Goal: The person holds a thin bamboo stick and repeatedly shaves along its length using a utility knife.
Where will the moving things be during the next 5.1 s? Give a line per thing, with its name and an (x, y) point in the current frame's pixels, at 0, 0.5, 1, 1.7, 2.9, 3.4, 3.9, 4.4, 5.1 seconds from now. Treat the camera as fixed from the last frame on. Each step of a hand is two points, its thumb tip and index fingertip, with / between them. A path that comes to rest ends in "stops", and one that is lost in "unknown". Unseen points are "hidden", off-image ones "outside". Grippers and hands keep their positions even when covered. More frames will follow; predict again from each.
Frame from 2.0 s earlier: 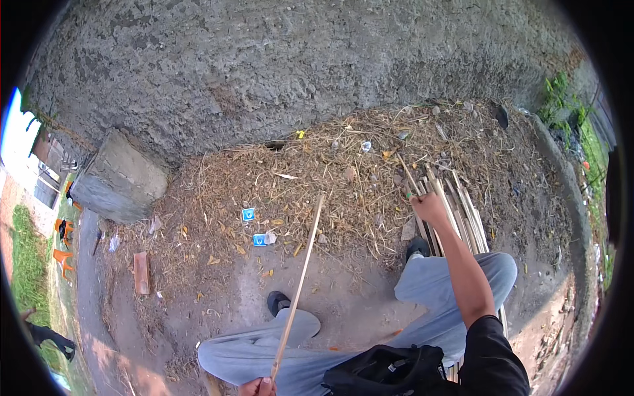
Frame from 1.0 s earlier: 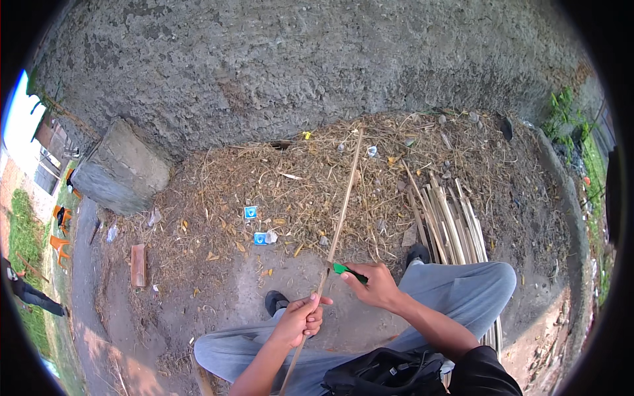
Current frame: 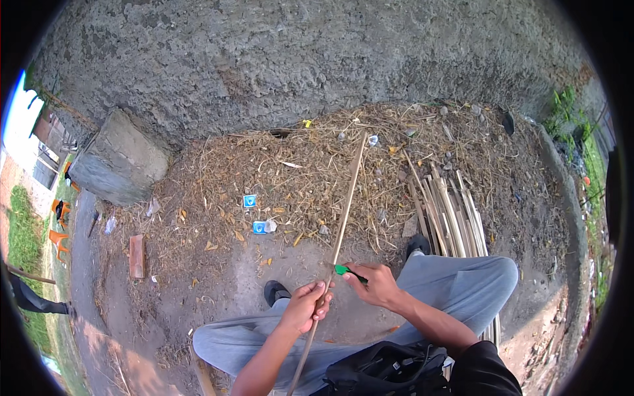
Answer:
thin bamboo stick: (336, 255) (338, 257) (333, 263) (356, 277) (324, 259) (339, 247) (339, 255) (356, 272) (346, 272)
green utility knife: (348, 272) (346, 276) (345, 275) (397, 217) (355, 262) (354, 264) (357, 263) (427, 194) (414, 204)
left hand: (322, 284)/(333, 286) (323, 287)/(331, 296) (321, 290)/(329, 300) (314, 342)/(320, 354) (310, 295)/(320, 303) (323, 282)/(333, 290) (323, 294)/(333, 299) (304, 342)/(314, 354) (292, 356)/(292, 352)
right hand: (348, 277)/(347, 266) (347, 281)/(347, 271) (343, 280)/(347, 271) (394, 218)/(398, 217) (354, 265)/(355, 261) (352, 269)/(354, 259) (352, 269)/(355, 258) (413, 193)/(414, 191) (392, 208)/(391, 206)

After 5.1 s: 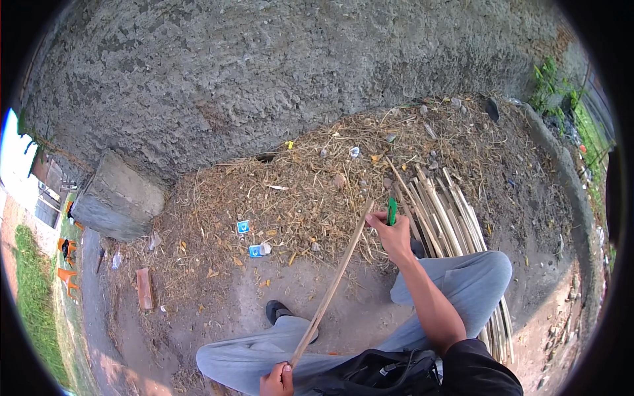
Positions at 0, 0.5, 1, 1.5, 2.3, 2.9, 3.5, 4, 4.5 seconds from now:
thin bamboo stick: (334, 285) (330, 291) (309, 287) (304, 272) (319, 271) (321, 270) (327, 276) (330, 278) (333, 286)
green utility knife: (391, 211) (384, 219) (377, 238) (360, 258) (344, 271) (352, 270) (335, 287) (339, 295) (350, 270)
left hand: (288, 368)/(290, 365) (285, 373)/(284, 369) (282, 366)/(284, 368) (296, 301)/(314, 305) (307, 299)/(324, 300) (308, 303)/(324, 306) (316, 304)/(331, 312) (318, 305)/(329, 317) (319, 315)/(326, 331)
right hand: (369, 218)/(370, 216) (369, 220)/(369, 227) (371, 243)/(389, 235) (358, 265)/(359, 252) (347, 273)/(345, 276) (349, 274)/(352, 269) (340, 292)/(339, 283) (338, 302)/(341, 290) (348, 276)/(352, 266)

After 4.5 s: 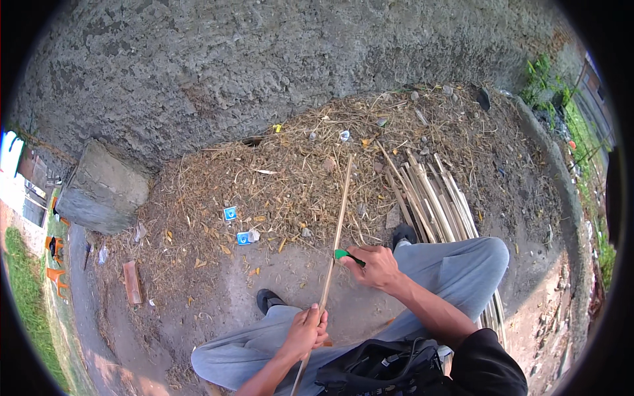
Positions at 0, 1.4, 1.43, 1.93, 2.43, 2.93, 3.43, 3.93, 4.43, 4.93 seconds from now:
thin bamboo stick: (330, 272) (297, 282) (299, 276) (309, 253) (321, 260) (319, 261) (338, 265) (336, 285) (334, 291) (315, 290)
green utility knife: (347, 255) (368, 220) (362, 224) (334, 273) (332, 278) (331, 272) (362, 221) (374, 210) (431, 187) (379, 205)
left hand: (316, 304)/(325, 320) (266, 363)/(277, 377) (267, 356)/(278, 370) (297, 280)/(312, 286) (309, 284)/(319, 297) (308, 289)/(319, 304) (312, 319)/(322, 335) (300, 352)/(308, 368) (282, 379)/(287, 395) (274, 361)/(281, 376)
right hand: (345, 261)/(348, 251) (368, 219)/(373, 225) (360, 226)/(367, 231) (333, 278)/(330, 270) (332, 282)/(330, 273) (330, 276)/(331, 266) (354, 227)/(360, 223) (370, 211)/(375, 214) (422, 186)/(421, 199) (361, 211)/(365, 207)

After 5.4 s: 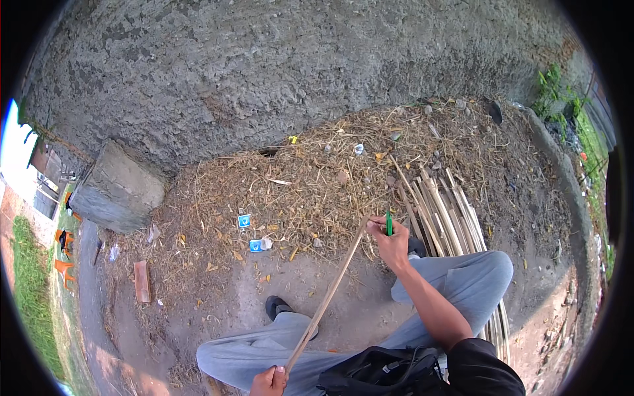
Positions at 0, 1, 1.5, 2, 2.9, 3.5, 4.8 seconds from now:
thin bamboo stick: (328, 297) (306, 275) (329, 244) (337, 257) (332, 273) (329, 276) (325, 293)
green utility knife: (389, 222) (370, 245) (363, 259) (356, 260) (339, 290) (341, 287) (421, 206)
left hand: (283, 370)/(284, 375) (283, 336)/(293, 348) (311, 296)/(319, 305) (317, 299)/(328, 303) (318, 298)/(330, 305) (318, 301)/(327, 312) (284, 380)/(288, 390)
right hand: (370, 224)/(372, 220) (363, 256)/(374, 263) (341, 267)/(340, 269) (333, 272)/(336, 271) (344, 297)/(341, 284) (339, 293)/(342, 284) (421, 200)/(423, 211)

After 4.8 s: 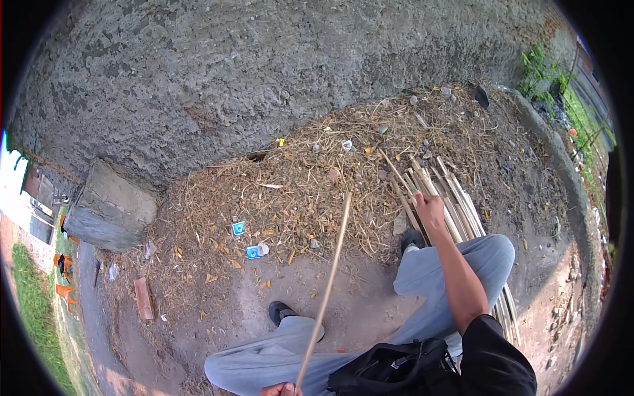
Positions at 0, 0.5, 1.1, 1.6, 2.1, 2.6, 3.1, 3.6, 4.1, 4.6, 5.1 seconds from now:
thin bamboo stick: (327, 294) (305, 276) (325, 268) (324, 274) (347, 281) (312, 285) (323, 272) (321, 271) (322, 274) (339, 288) (350, 284)
green utility knife: (415, 198) (338, 274) (337, 285) (337, 279) (371, 226) (360, 239) (340, 284) (337, 283) (341, 285) (352, 260) (379, 217)
left hand: (295, 386)/(301, 395) (296, 306)/(308, 316) (314, 298)/(325, 309) (314, 307)/(324, 319) (324, 339)/(331, 353) (299, 334)/(307, 345) (314, 293)/(325, 305) (318, 303)/(328, 314) (315, 301)/(326, 311) (330, 311)/(340, 321) (327, 339)/(336, 351)
right hand: (415, 192)/(417, 203) (336, 280)/(335, 271) (337, 292)/(338, 282) (337, 284)/(339, 275) (369, 229)/(372, 226) (363, 239)/(364, 237) (341, 291)/(339, 281) (337, 287)/(339, 276) (342, 290)/(341, 281) (347, 270)/(349, 262) (378, 218)/(379, 217)

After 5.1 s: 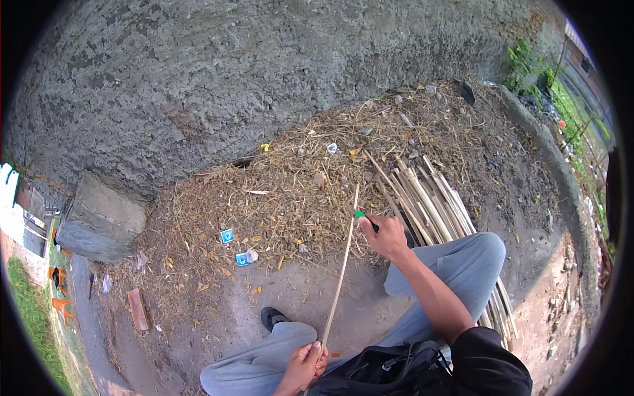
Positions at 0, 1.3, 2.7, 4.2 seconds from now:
thin bamboo stick: (339, 287) (317, 274) (335, 283) (277, 283)
green utility knife: (365, 219) (331, 287) (349, 247) (361, 253)
left hand: (319, 343)/(328, 354) (311, 302)/(324, 307) (325, 321)/(334, 330) (263, 352)/(272, 361)
right hand: (363, 220)/(365, 219) (332, 293)/(329, 282) (344, 255)/(349, 247) (354, 251)/(368, 257)

